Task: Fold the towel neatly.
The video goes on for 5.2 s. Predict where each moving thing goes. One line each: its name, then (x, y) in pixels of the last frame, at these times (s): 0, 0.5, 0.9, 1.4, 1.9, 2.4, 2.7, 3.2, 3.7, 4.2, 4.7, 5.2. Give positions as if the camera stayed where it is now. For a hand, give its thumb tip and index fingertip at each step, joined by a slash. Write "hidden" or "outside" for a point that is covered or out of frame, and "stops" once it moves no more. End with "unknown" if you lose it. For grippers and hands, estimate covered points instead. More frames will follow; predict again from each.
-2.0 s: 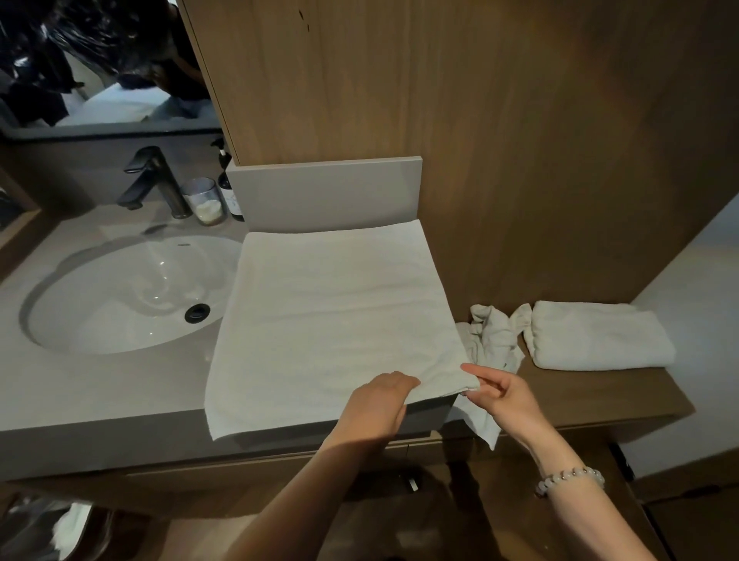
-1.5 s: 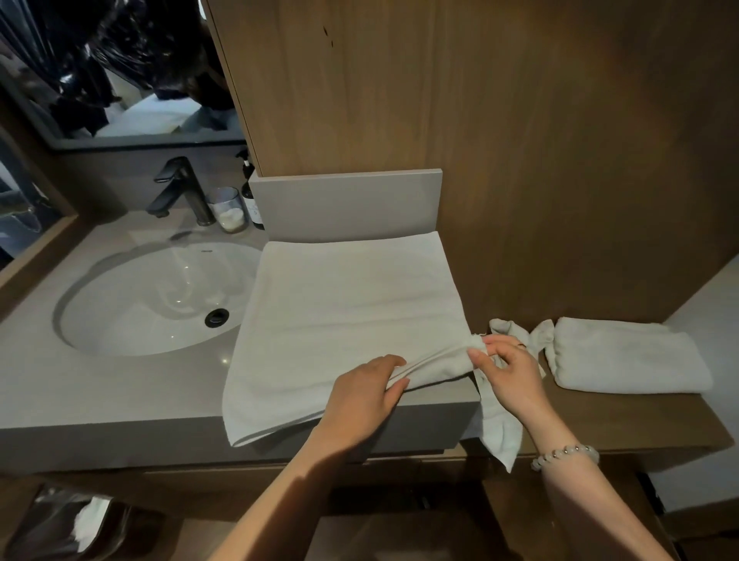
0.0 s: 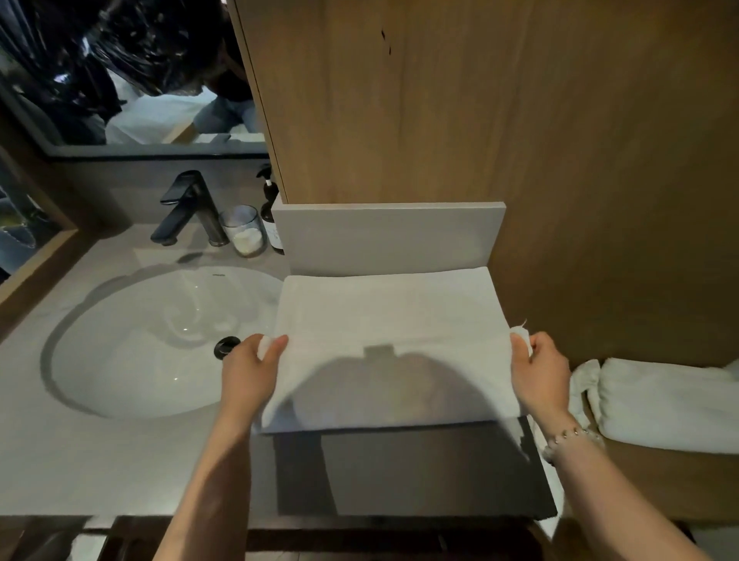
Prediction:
white towel: (390, 349) (390, 343) (392, 344) (394, 345) (394, 336) (395, 344) (395, 344) (400, 345) (397, 347) (395, 342) (401, 341) (398, 364)
left hand: (280, 335)/(271, 358) (285, 322)/(279, 347) (287, 325)/(278, 348) (290, 327)/(271, 346) (400, 354)/(378, 317) (391, 359)/(374, 323) (376, 367)/(338, 324) (318, 314)/(302, 310) (296, 300)/(296, 292) (289, 265)/(305, 275) (289, 268)/(288, 279) (286, 353)/(287, 343)
right hand: (516, 332)/(520, 348) (507, 324)/(517, 339) (503, 321)/(518, 334) (500, 324)/(518, 328) (373, 385)/(391, 340) (447, 351)/(458, 317) (461, 352)/(473, 316) (475, 293)/(478, 285) (466, 285)/(471, 286) (475, 260)/(469, 275) (486, 268)/(489, 271) (502, 331)/(505, 326)

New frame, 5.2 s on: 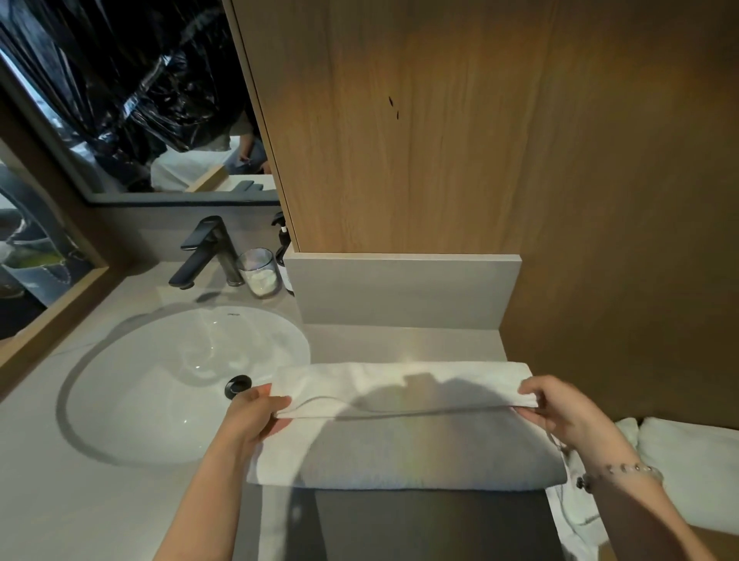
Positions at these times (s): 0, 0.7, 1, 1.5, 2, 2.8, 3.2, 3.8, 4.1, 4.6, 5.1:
white towel: (404, 426) (411, 432) (404, 439) (404, 440) (403, 440) (402, 441) (404, 442) (403, 451) (389, 443) (370, 371) (397, 335)
left hand: (288, 407)/(290, 396) (295, 378)/(296, 391) (290, 418)/(277, 390) (293, 428)/(247, 394) (392, 422)/(377, 381) (360, 428)/(325, 379) (351, 428)/(283, 387) (277, 411)/(267, 413) (289, 398)/(270, 428) (298, 277)/(311, 266) (415, 165)/(419, 176)
right hand: (519, 393)/(522, 389) (507, 394)/(509, 404) (521, 421)/(550, 441) (513, 428)/(529, 416) (455, 443)/(433, 374) (445, 422)/(454, 376) (458, 417)/(483, 382) (339, 407)/(349, 397) (306, 408)/(328, 408) (345, 319)/(337, 308) (421, 238)/(394, 224)

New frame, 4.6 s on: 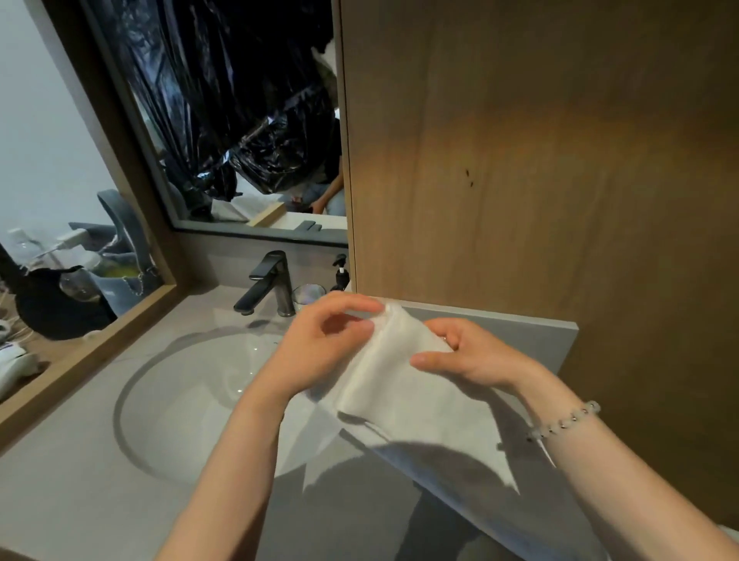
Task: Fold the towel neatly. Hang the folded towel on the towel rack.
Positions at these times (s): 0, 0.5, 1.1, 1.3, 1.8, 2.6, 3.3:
white towel: (433, 422) (483, 393) (498, 414) (503, 414) (565, 397) hidden hidden
left hand: (373, 321)/(388, 313) (510, 239)/(515, 250) (569, 282)/(587, 278) (592, 281)/(597, 279) (670, 214)/(580, 210) unknown
right hand: (410, 366)/(402, 353) (522, 308)/(481, 287) (564, 351)/(512, 333) (584, 366)/(524, 336) (573, 279)/(551, 262) unknown

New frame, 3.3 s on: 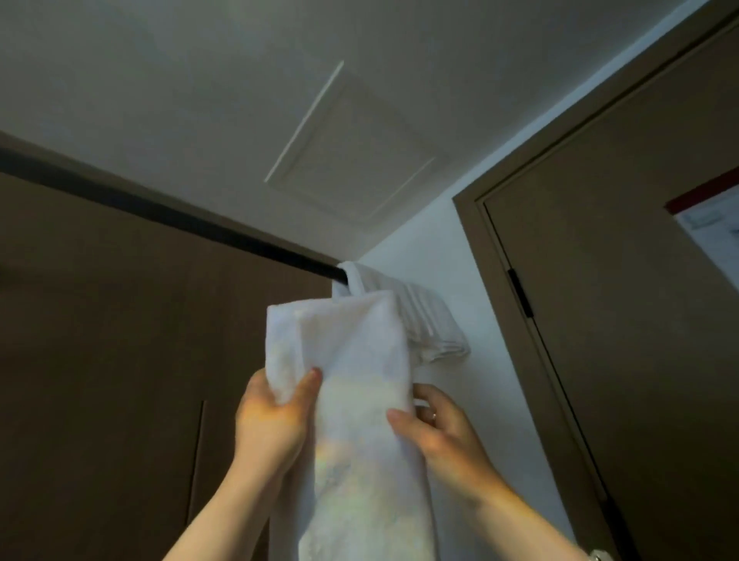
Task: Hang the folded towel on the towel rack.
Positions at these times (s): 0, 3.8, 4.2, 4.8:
white towel: (349, 434) (316, 288) (311, 283) (312, 297)
left hand: (313, 367)/(299, 371) (300, 250)/(291, 227) (316, 259)/(291, 225) (312, 261)/(303, 242)

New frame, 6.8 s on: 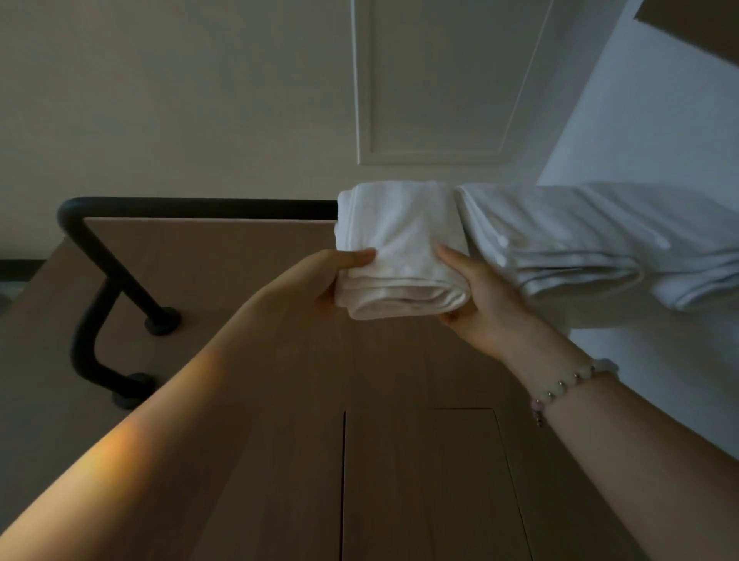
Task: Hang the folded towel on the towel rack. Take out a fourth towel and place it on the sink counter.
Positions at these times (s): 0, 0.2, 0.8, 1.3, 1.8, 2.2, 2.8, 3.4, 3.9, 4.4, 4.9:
left hand: (385, 255)/(380, 263) (386, 256)/(386, 263) (386, 270)/(376, 274) outside unknown
right hand: (425, 247)/(419, 253) (433, 255)/(428, 255) (432, 275)/(432, 281) outside unknown

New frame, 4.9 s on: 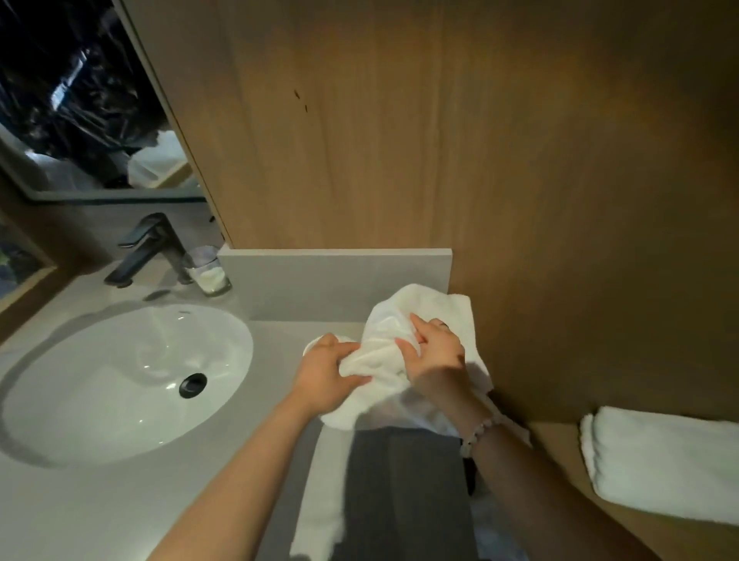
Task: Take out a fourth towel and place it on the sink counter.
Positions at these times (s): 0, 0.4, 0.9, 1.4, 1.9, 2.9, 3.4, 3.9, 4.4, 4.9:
white towel: (393, 364) (373, 385) (374, 383) (364, 379) (361, 381) (335, 390) (352, 390) (330, 382) (331, 388) (310, 390)
left hand: (373, 376)/(370, 351) (341, 396)/(343, 374) (318, 376)/(306, 355) (391, 421)/(369, 387) (325, 410)/(333, 412) (200, 333)/(197, 354) (273, 317)/(277, 331) (263, 265)/(279, 274) (244, 273)/(258, 289) (192, 275)/(220, 282)
right hand: (398, 336)/(417, 317) (372, 367)/(393, 335) (404, 402)/(415, 381) (423, 342)/(416, 337) (415, 353)/(411, 351) (360, 389)/(376, 349) (350, 376)/(358, 370) (288, 270)/(282, 288) (292, 292)/(271, 282) (253, 299)/(232, 280)

